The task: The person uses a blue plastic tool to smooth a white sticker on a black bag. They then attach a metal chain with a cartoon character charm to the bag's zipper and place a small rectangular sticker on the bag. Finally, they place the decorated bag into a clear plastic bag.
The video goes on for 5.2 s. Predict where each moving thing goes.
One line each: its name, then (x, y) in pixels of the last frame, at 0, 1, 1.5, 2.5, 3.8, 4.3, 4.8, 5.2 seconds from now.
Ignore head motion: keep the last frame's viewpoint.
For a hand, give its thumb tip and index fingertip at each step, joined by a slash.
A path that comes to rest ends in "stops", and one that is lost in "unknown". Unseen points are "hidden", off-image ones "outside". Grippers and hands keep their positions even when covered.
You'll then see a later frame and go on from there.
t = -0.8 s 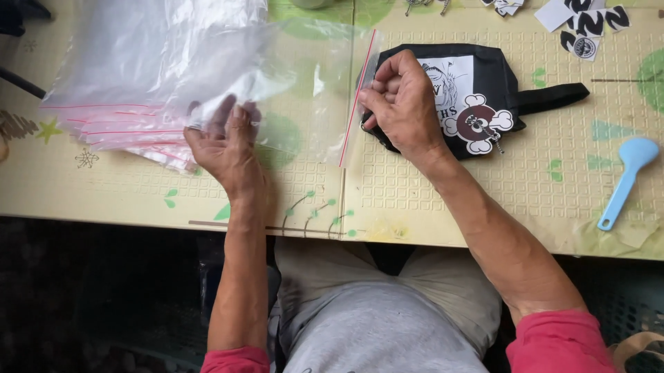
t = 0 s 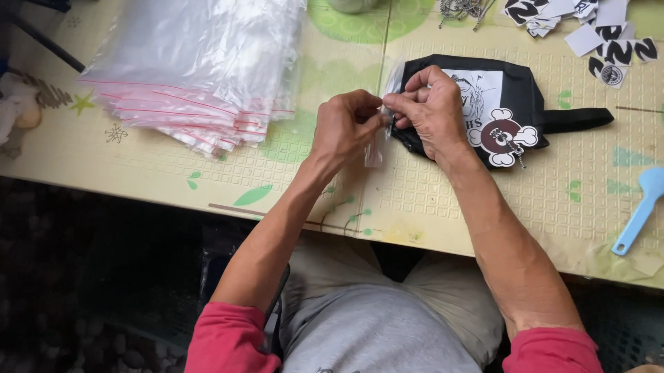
clear plastic zip bag: (348, 104) (346, 90) (340, 87) (350, 86) (355, 93) (347, 90) stops
black pouch with label and charm: (472, 109) (480, 102) (467, 114) (447, 110) (454, 125) (443, 120) stops
left hand: (391, 117)/(385, 108) (375, 116)/(371, 105) (381, 106)/(381, 106) (388, 107)/(387, 108) (410, 118)/(406, 114) (402, 121)/(406, 120) (388, 111)/(390, 97) (402, 110)/(408, 100)
right hand: (383, 98)/(406, 89) (441, 124)/(447, 116) (426, 157)/(424, 139) (391, 150)/(389, 142) (487, 187)/(524, 132) (455, 172)/(487, 146) (496, 153)/(520, 141) (504, 147)/(523, 139)

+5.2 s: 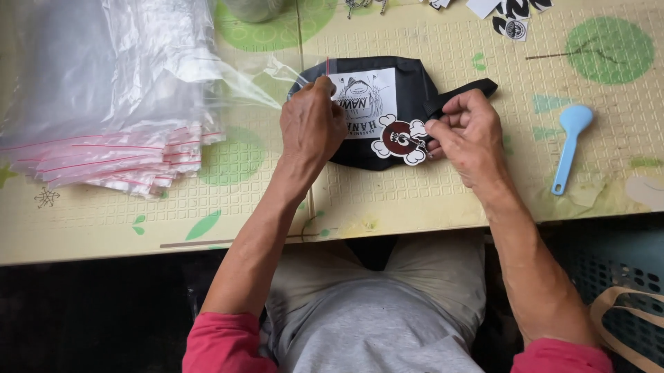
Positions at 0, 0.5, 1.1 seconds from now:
clear plastic zip bag: (265, 102) (285, 109) (284, 100)
black pouch with label and charm: (367, 110) (404, 112) (398, 107)
left hand: (327, 107)/(331, 95) (370, 86)/(362, 73) (356, 170)/(375, 65)
right hand: (429, 121)/(445, 109) (444, 178)/(462, 118) (425, 159)/(445, 126)

